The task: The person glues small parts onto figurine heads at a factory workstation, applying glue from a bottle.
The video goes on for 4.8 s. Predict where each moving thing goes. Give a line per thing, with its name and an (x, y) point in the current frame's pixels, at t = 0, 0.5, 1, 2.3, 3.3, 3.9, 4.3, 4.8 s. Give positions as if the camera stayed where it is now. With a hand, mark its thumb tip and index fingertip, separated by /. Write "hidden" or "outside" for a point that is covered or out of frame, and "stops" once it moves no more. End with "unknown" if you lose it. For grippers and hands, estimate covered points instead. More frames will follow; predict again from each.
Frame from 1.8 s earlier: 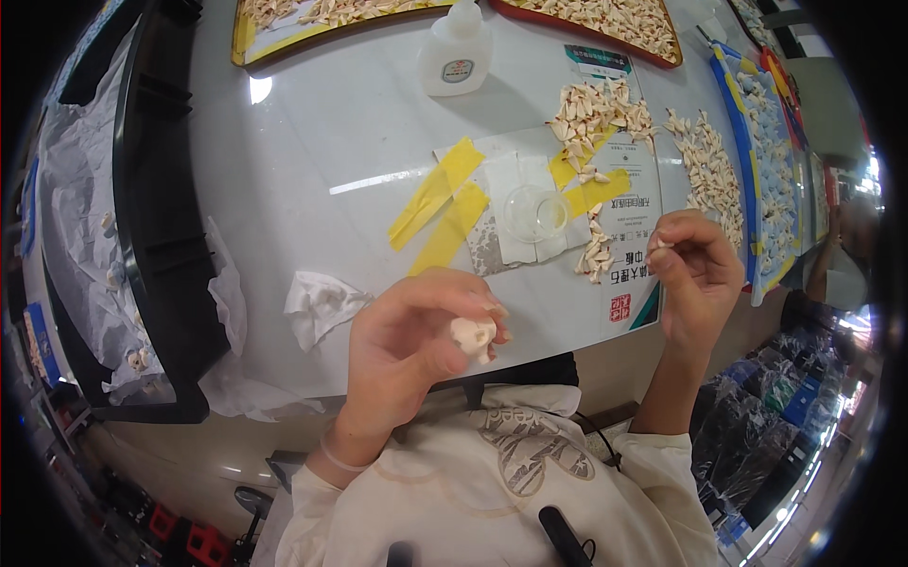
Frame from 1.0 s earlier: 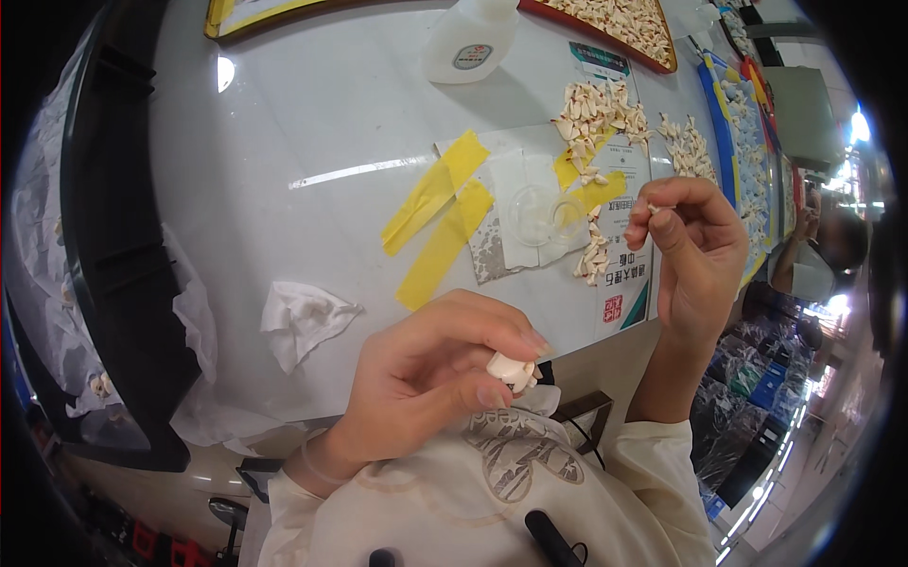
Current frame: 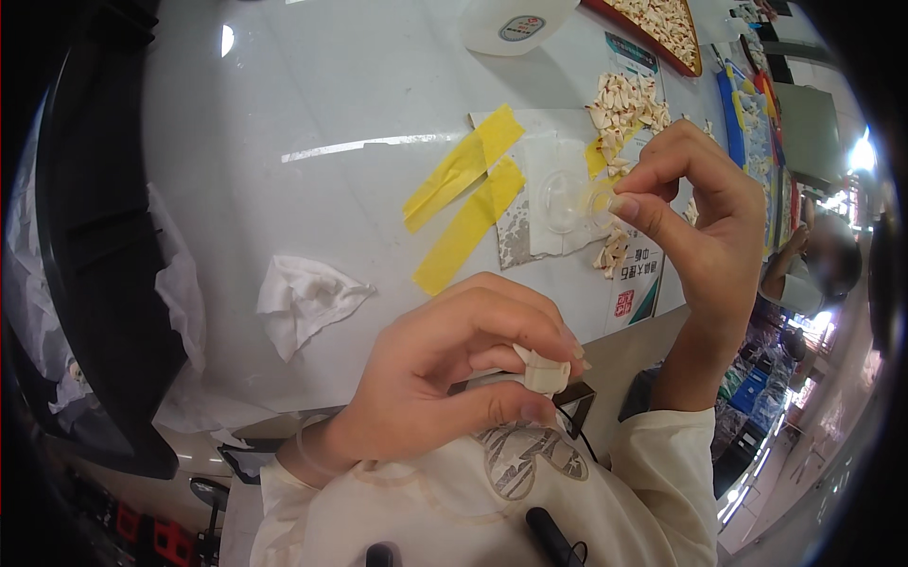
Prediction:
cream figurine head without hair: (545, 374) (538, 366) (535, 377) (542, 374) (533, 353) (542, 351) (744, 253) (772, 234)
small cream pointed ear part: (613, 201) (596, 380) (571, 367) (571, 373) hidden hidden hidden hidden
left hand: (538, 412)/(571, 352) (532, 416)/(552, 341) (534, 394)/(539, 364) (549, 388)/(556, 352) (530, 392)/(557, 306) (533, 409)/(573, 306) (525, 376)/(536, 325) outside/(372, 527)
right hand: (622, 216)/(644, 196) (592, 423)/(625, 365) (548, 377)/(586, 372) (591, 363)/(584, 372) (502, 391)/(531, 335) (574, 340)/(610, 333) (758, 248)/(757, 236) (763, 238)/(770, 225)

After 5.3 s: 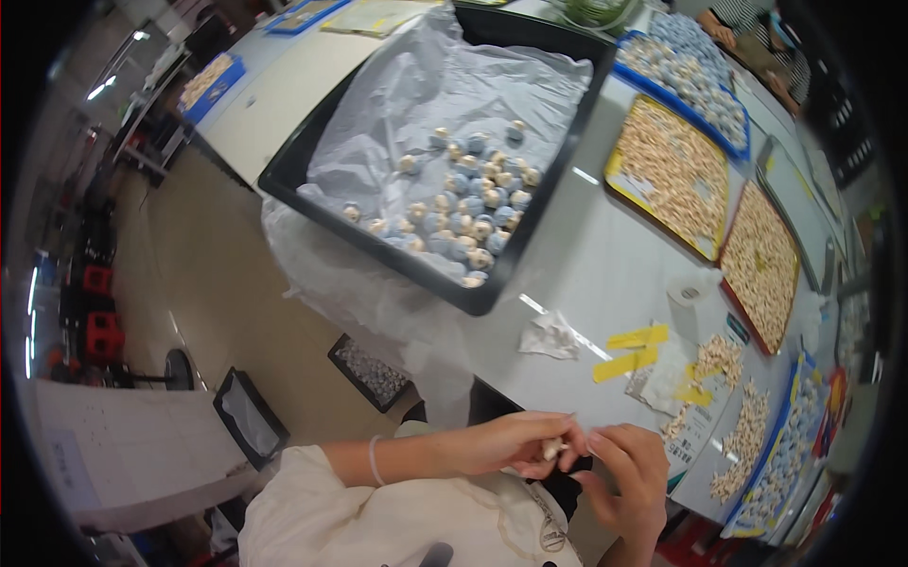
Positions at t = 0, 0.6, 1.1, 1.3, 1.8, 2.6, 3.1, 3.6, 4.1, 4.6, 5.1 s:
cream figurine head without hair: (552, 448) (242, 165) (250, 156) (254, 128) (261, 119) (285, 92) stops
left hand: (570, 420)/(577, 453) (242, 151)/(250, 147) (237, 147)/(245, 145) (223, 137)/(241, 132) (318, 91)/(339, 76) (470, 145)/(457, 131) (508, 178)/(491, 159) (480, 239)/(487, 224) (553, 170)/(554, 163) (488, 241)/(485, 232) (494, 190)/(482, 173)
right hand: (590, 472)/(598, 441) (580, 451)/(581, 438) (532, 431)/(527, 415) (517, 434)/(512, 418) (535, 451)/(534, 430) (598, 482)/(605, 466) (579, 466)/(582, 454) unknown

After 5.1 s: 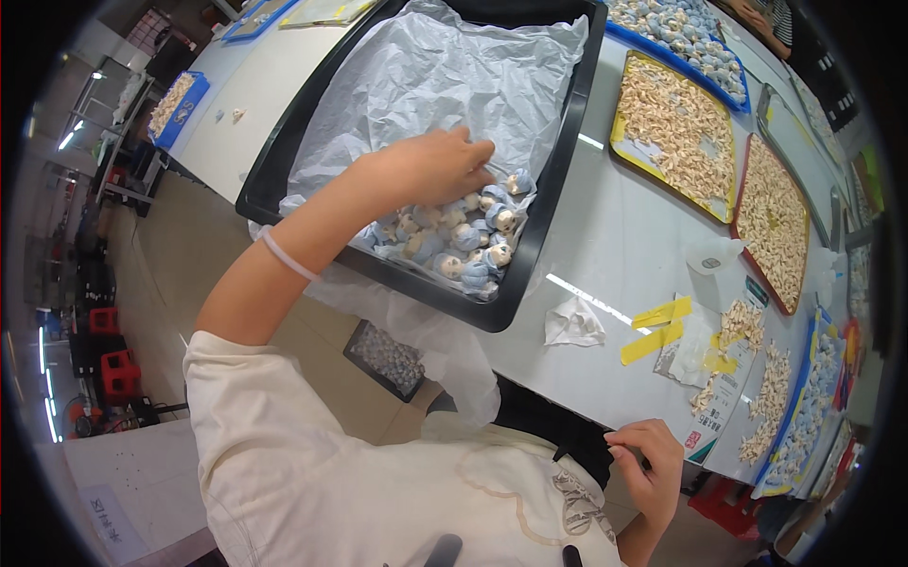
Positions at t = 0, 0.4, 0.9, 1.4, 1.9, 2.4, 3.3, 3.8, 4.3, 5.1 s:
left hand: (489, 179)/(473, 161) (456, 230)/(435, 217) (385, 187)/(356, 188) (433, 221)/(406, 196) (470, 230)/(462, 219) (470, 245)/(495, 211) (499, 179)/(482, 150) (511, 168)/(500, 160) (519, 192)/(510, 198) (476, 235)/(458, 214)

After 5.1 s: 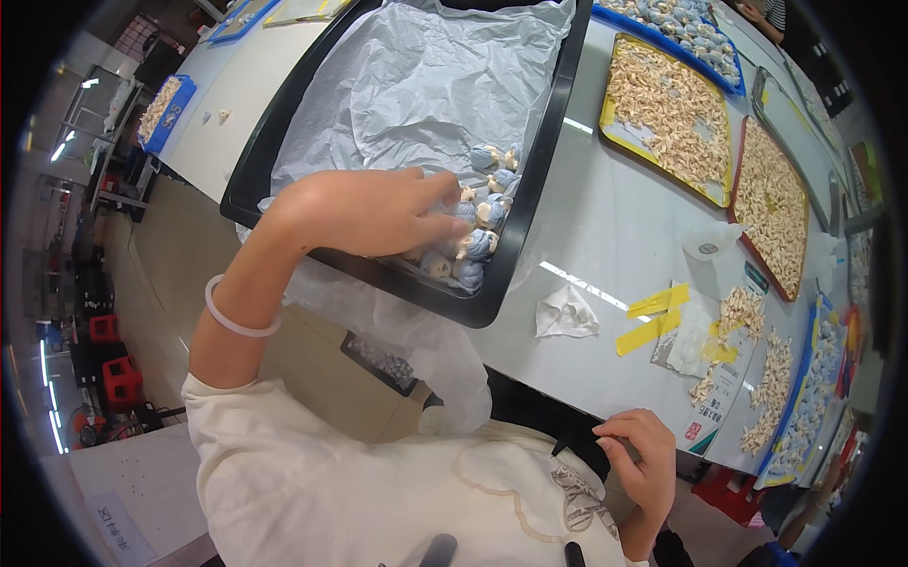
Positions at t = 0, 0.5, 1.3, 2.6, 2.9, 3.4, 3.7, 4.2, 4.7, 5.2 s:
blue-haired figurine head: hidden hidden (471, 219) (662, 388) (664, 387) (667, 394) (669, 388) (672, 381) (671, 372) (666, 371)
small cream pointed ear part: hidden hidden hidden (755, 422) (707, 435) (724, 403) (733, 377) (714, 355) (712, 351) (718, 391)
left hand: (459, 224)/(441, 204) (484, 249)/(489, 209) (460, 246)/(474, 208) (662, 412)/(669, 376) (656, 409)/(671, 377) (665, 417)/(660, 384) (656, 417)/(675, 380) (670, 406)/(673, 368) (677, 390)/(668, 359) (656, 398)/(674, 356)
right hand: (605, 444)/(608, 433) (603, 439)/(604, 430) (601, 445)/(604, 434) (765, 424)/(770, 424) (711, 436)/(722, 427) (721, 407)/(726, 399) (734, 379)/(740, 370) (720, 359)/(728, 358) (715, 356)/(729, 357) (719, 392)/(729, 387)

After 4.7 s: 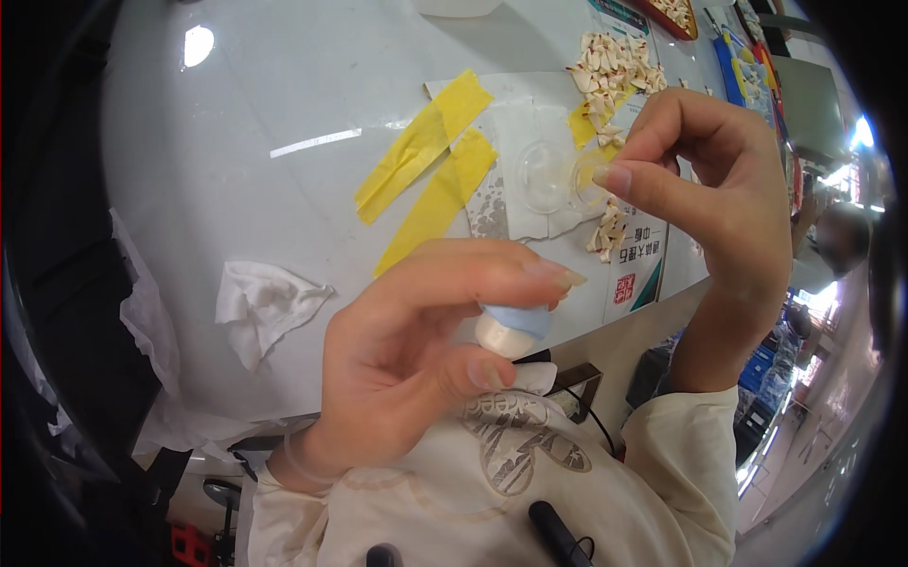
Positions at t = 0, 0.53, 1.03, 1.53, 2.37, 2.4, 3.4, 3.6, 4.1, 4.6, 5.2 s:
blue-haired figurine head: (512, 327) (496, 336) (496, 328) (522, 367) (502, 360) (512, 360) (516, 359) (516, 358) (523, 360) (517, 351) (520, 361)
small cream pointed ear part: (600, 174) (657, 287) (599, 357) (552, 385) (537, 358) (545, 357) hidden hidden hidden hidden hidden
small cream pointed ear part: hidden hidden hidden hidden hidden hidden (683, 273) (670, 312) (644, 240) (603, 183) (572, 370)
left hand: (543, 396)/(498, 277) (501, 412)/(502, 283) (481, 413)/(492, 263) (534, 461)/(488, 310) (521, 417)/(506, 331) (516, 421)/(498, 325) (513, 435)/(520, 311) (528, 414)/(526, 324) (551, 431)/(520, 296) (542, 427)/(520, 283) (537, 434)/(514, 298)
right hand: (614, 184)/(644, 174) (662, 298)/(678, 262) (591, 373)/(631, 332) (549, 403)/(586, 360) (661, 269)/(686, 253) (697, 229)/(715, 213) (674, 278)/(695, 261) (664, 323)/(679, 298) (649, 243)/(672, 230) (624, 191)/(632, 168) (575, 386)/(604, 353)

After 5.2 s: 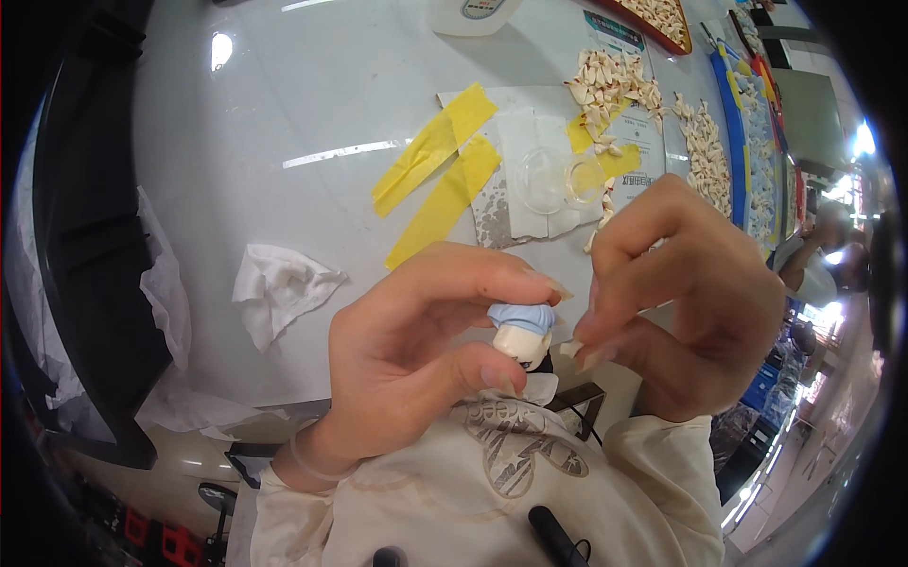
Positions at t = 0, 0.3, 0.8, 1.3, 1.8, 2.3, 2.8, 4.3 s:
blue-haired figurine head: (522, 332) (527, 344) (529, 364) (522, 331) (530, 336) (604, 323) (557, 357) (541, 390)
left hand: (537, 395)/(516, 279) (528, 398)/(530, 301) (543, 409)/(526, 340) (502, 380)/(514, 259) (508, 375)/(501, 237) (521, 355)/(540, 288) (537, 387)/(538, 288) (527, 426)/(543, 322)
right hand: (574, 364)/(601, 330) (550, 362)/(594, 330) (531, 384)/(594, 354) (502, 382)/(536, 306) (556, 329)/(575, 309) (604, 324)/(631, 308) (558, 359)/(595, 324) (535, 392)/(576, 404)

